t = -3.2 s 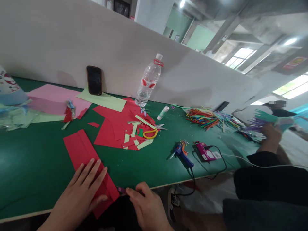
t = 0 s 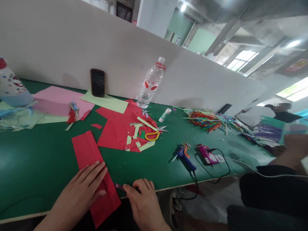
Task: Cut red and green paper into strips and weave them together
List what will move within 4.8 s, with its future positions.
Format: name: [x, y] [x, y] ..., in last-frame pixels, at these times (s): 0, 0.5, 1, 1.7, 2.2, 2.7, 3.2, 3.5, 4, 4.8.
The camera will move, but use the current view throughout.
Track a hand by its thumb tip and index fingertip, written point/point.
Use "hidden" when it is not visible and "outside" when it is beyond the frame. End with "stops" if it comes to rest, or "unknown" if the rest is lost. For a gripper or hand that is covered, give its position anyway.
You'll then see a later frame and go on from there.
craft knife: [120, 187] [120, 185] [119, 185] [117, 184] [118, 182] [117, 181] stops
right hand: [131, 191]/[123, 186] [132, 191]/[122, 186] [130, 188]/[122, 184] [128, 189]/[121, 184] [128, 186]/[120, 182] [127, 184]/[119, 181] [126, 185]/[119, 181] [128, 184]/[120, 179] [126, 180]/[119, 177] [128, 182]/[120, 179]

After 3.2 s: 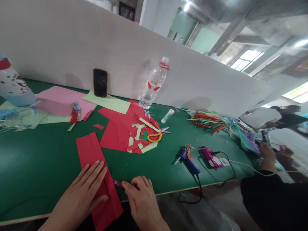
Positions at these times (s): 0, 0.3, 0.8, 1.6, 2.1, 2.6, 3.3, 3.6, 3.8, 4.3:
craft knife: [119, 184] [120, 182] [118, 180] [119, 182] [119, 181] [120, 180] [120, 176] [120, 176] [120, 176] [119, 178]
left hand: [107, 196]/[108, 170] [106, 196]/[108, 169] [107, 195]/[108, 169] [108, 193]/[107, 168] [108, 192]/[107, 166] [108, 192]/[106, 166] [108, 192]/[106, 167] [106, 176]/[105, 161] [106, 179]/[105, 157] [107, 184]/[105, 157]
right hand: [128, 188]/[121, 184] [130, 187]/[122, 182] [128, 183]/[121, 180] [130, 185]/[122, 182] [129, 185]/[122, 181] [131, 183]/[123, 179] [130, 179]/[123, 176] [130, 179]/[122, 176] [130, 180]/[123, 176] [129, 182]/[121, 178]

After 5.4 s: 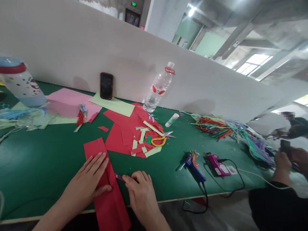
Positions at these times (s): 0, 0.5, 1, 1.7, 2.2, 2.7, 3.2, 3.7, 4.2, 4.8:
left hand: [111, 187]/[109, 159] [111, 189]/[109, 162] [110, 191]/[110, 163] [110, 190]/[110, 162] [109, 176]/[108, 159] [109, 181]/[106, 155] [108, 181]/[107, 155] [109, 182]/[106, 155] [109, 180]/[107, 156] [108, 179]/[109, 157]

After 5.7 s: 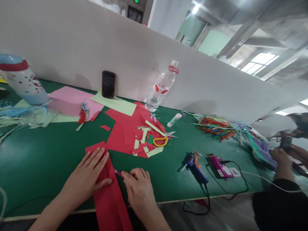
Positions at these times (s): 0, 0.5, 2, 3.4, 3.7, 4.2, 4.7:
craft knife: [119, 174] [119, 172] [118, 170] [119, 170] [119, 170] [118, 168] [117, 166]
right hand: [128, 178]/[121, 173] [127, 176]/[121, 171] [126, 174]/[120, 169] [126, 174]/[121, 169] [126, 174]/[120, 169] [126, 172]/[120, 167] [125, 170]/[120, 165]

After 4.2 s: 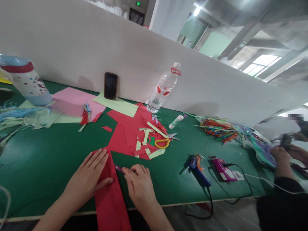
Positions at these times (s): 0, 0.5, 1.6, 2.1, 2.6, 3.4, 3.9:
craft knife: [120, 169] [119, 167] [118, 163] [118, 162] [118, 162] [118, 158] [119, 155]
right hand: [128, 174]/[122, 169] [127, 172]/[122, 167] [126, 167]/[121, 162] [125, 166]/[120, 161] [125, 167]/[120, 160] [125, 163]/[120, 158] [124, 160]/[120, 154]

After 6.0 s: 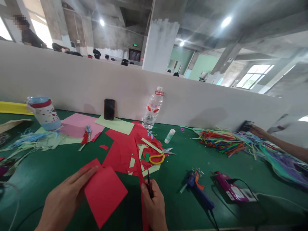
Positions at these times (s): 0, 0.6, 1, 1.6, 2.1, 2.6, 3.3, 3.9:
folded red paper sheet: [103, 189] [136, 138] [139, 145] stops
craft knife: [150, 185] [165, 187] [159, 183] [129, 188] [122, 185] [119, 187] [119, 191] [140, 168]
long red paper strip: [141, 180] [156, 173] [150, 171] [118, 174] [111, 182] [108, 185] [100, 189] [102, 172]
left hand: [84, 183]/[97, 168] [131, 137]/[132, 130] [137, 152]/[136, 146] [122, 172]/[120, 174] [109, 177]/[114, 175] [107, 178]/[111, 175] [78, 175]/[74, 164] [91, 182]/[96, 179]
right hand: [143, 183]/[142, 187] [157, 183]/[153, 182] [153, 182]/[150, 182] [124, 192]/[124, 190] [116, 187]/[113, 190] [113, 188]/[110, 189] [109, 198]/[114, 187] [133, 174]/[131, 174]

